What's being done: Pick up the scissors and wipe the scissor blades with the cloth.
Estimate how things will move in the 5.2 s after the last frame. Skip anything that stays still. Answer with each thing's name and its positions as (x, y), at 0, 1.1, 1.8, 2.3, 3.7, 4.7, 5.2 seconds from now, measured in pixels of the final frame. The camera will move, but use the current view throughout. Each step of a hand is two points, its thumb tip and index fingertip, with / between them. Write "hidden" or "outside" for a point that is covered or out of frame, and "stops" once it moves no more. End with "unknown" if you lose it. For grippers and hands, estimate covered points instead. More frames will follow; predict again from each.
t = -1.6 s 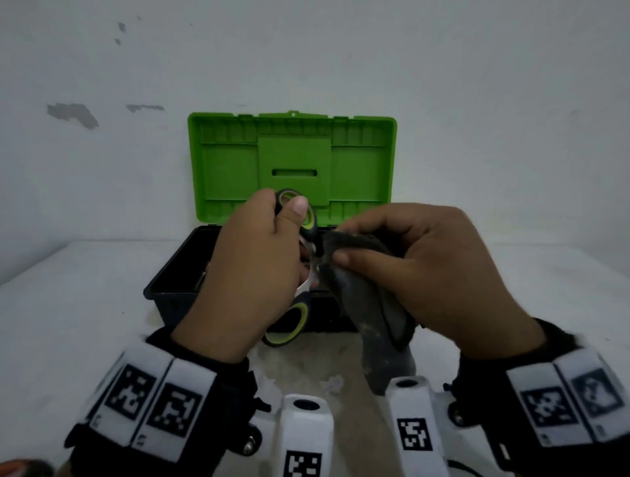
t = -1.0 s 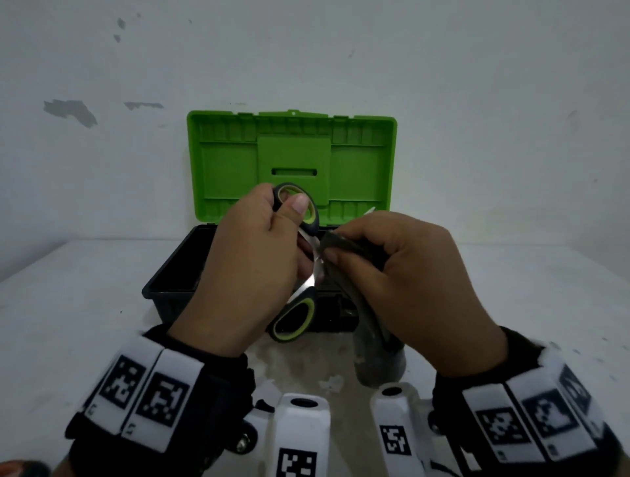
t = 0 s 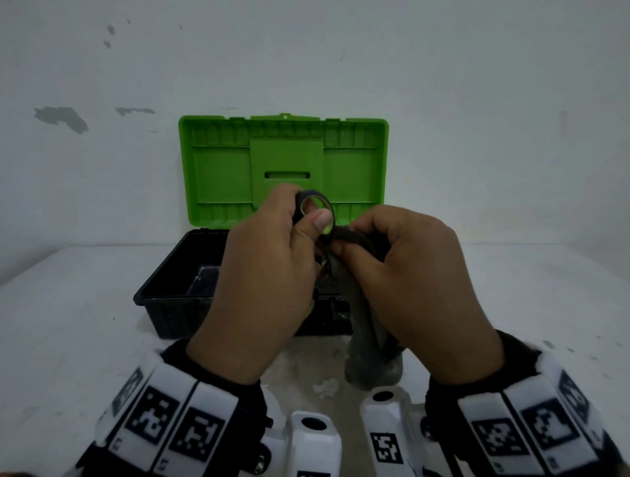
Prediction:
scissors with grey and green handles: (324, 266) (317, 258) (314, 267) (310, 269) (308, 276) (307, 303) (310, 307)
grey and yellow cloth: (364, 320) (372, 314) (382, 303) (411, 284) (382, 312) (372, 323) (372, 348)
left hand: (326, 206)/(323, 219) (289, 190)/(297, 215) (289, 198)/(301, 229) (288, 202)/(299, 234) (291, 208)/(303, 236) (311, 230)/(306, 260) (324, 230)/(309, 256)
right hand: (340, 240)/(344, 245) (341, 234)/(344, 230) (357, 232)/(356, 227) (409, 213)/(405, 207) (350, 249)/(352, 239) (341, 267)/(344, 267) (323, 320)/(333, 293)

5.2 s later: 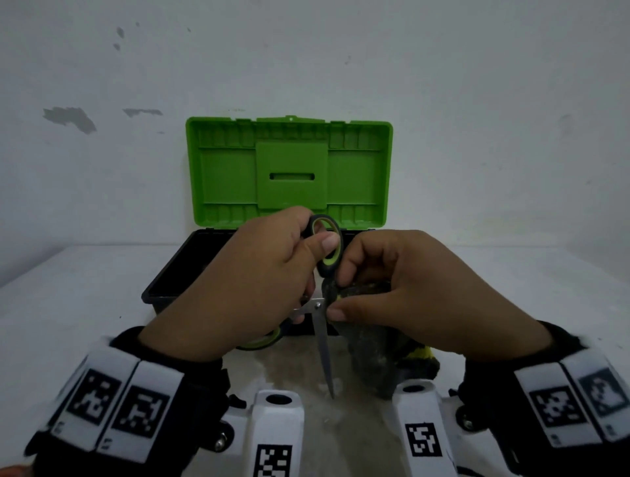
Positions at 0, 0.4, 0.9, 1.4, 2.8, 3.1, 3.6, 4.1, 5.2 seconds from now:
scissors with grey and green handles: (318, 305) (317, 300) (324, 299) (316, 293) (292, 238) (310, 245) (309, 251) (308, 246) (265, 227)
grey and yellow cloth: (379, 346) (354, 367) (359, 371) (386, 365) (397, 311) (327, 326) (320, 337) (348, 341) (404, 308)
left hand: (332, 230)/(317, 255) (332, 225)/(320, 247) (350, 227)/(333, 245) (322, 218)/(318, 240) (257, 163)/(274, 194) (271, 175)/(281, 209) (277, 180)/(280, 220) (258, 179)/(274, 217) (201, 166)/(232, 193)
right hand: (331, 318)/(341, 292) (338, 282)/(328, 294) (334, 306)/(335, 301) (358, 296)/(353, 302) (396, 223)/(383, 244) (344, 246)/(322, 263) (312, 264)/(314, 275) (326, 264)/(333, 282) (399, 225)/(401, 252)

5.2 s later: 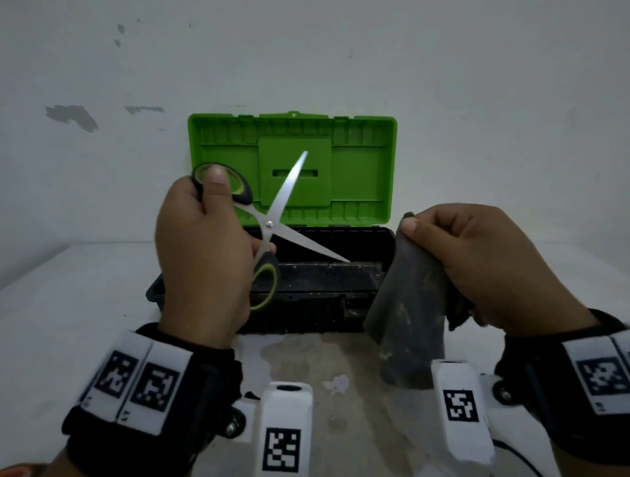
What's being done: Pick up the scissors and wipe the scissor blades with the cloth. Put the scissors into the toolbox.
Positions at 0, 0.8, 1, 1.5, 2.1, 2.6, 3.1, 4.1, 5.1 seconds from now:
scissors with grey and green handles: (270, 223) (320, 242) (316, 246) (315, 249) (308, 251) (301, 251) (304, 233) (315, 263) hidden
grey and yellow cloth: (411, 305) (380, 356) (378, 358) (381, 357) (380, 356) (362, 367) (419, 377) (407, 399) (407, 399)
left hand: (205, 161)/(236, 190) (302, 190)/(305, 222) (296, 191)/(298, 228) (294, 192)/(299, 228) (274, 187)/(288, 217) (261, 186)/(278, 215) (233, 189)/(263, 203) (274, 302)/(292, 290) unknown
right hand: (406, 221)/(408, 249) (335, 268)/(318, 256) (334, 272)/(313, 259) (337, 264)/(316, 252) (338, 260)/(315, 250) (320, 274)/(297, 264) (414, 320)/(413, 328) (343, 311)/(340, 350) unknown

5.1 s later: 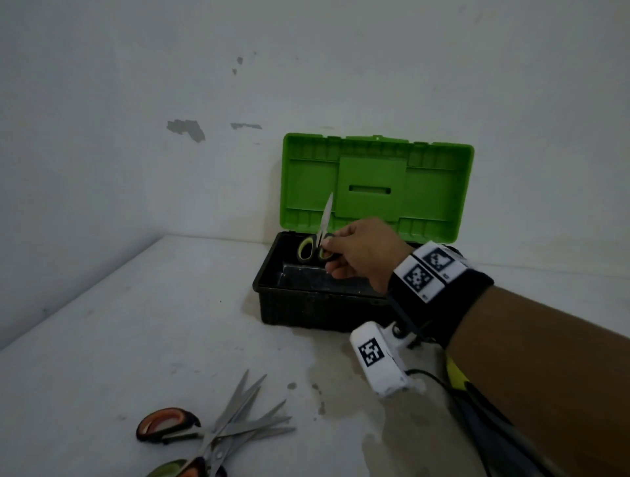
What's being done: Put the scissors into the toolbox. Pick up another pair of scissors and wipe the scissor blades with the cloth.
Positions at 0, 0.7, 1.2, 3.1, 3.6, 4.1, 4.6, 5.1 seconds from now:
grey and yellow cloth: (477, 413) (477, 413) (477, 413) (477, 413) (477, 413) (477, 413) (498, 420) (514, 365)
scissors with black and orange handles: (211, 433) (211, 433) (211, 433) hidden (461, 312) (436, 299) (418, 308) (404, 248)

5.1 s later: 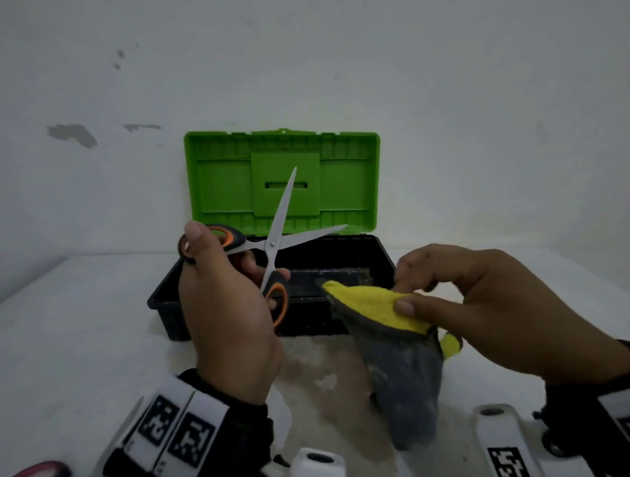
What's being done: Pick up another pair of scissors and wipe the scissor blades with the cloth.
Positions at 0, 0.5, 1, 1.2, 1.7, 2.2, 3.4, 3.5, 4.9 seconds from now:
grey and yellow cloth: (396, 349) (344, 307) (338, 311) (332, 322) (338, 340) (341, 333) (356, 325) (362, 318) (349, 330)
scissors with black and orange handles: (272, 245) (277, 223) (280, 233) (285, 234) (287, 241) (289, 237) (284, 237) (280, 239) (287, 251)
left hand: (187, 227)/(236, 233) (198, 204)/(241, 204) (208, 213)/(248, 210) (214, 215)/(265, 215) (220, 217)/(265, 228) (219, 214)/(267, 226) (216, 220)/(251, 241) (213, 221)/(251, 240) (222, 232)/(263, 249)
right hand: (401, 305)/(399, 305) (337, 222)/(336, 227) (319, 224)/(329, 220) (310, 238)/(306, 229) (304, 253)/(299, 245) (316, 238)/(314, 232) (353, 225)/(349, 224) (358, 220)/(355, 213) (333, 239)/(336, 252)

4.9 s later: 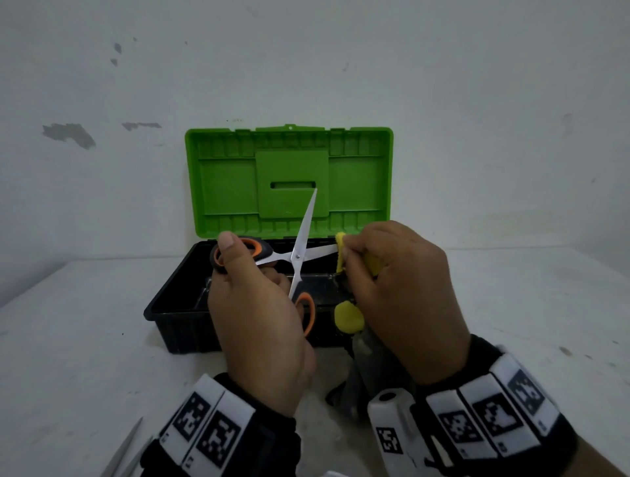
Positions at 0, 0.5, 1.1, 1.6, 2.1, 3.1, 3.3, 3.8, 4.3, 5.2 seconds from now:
grey and yellow cloth: (366, 344) (382, 335) (388, 354) (393, 336) (410, 330) (431, 321) (429, 318) (400, 339) (394, 335) (382, 340)
scissors with black and orange handles: (297, 257) (295, 253) (312, 267) (316, 266) (320, 264) (321, 262) (308, 256) (310, 268) (306, 267) (316, 264)
left hand: (223, 235)/(270, 255) (219, 229)/(267, 245) (275, 206)/(303, 246) (269, 200)/(287, 227) (268, 197)/(286, 226) (271, 196)/(298, 231) (257, 195)/(286, 228) (268, 209)/(285, 238) (265, 207)/(284, 237) (299, 202)/(301, 260)
right hand: (348, 242)/(351, 256) (375, 239)/(372, 244) (328, 264)/(321, 260) (344, 246)/(343, 247) (371, 227)/(367, 228) (402, 217)/(398, 216) (397, 208)/(393, 206) (345, 256)/(341, 255) (346, 254)/(345, 256) (341, 247)/(338, 249)

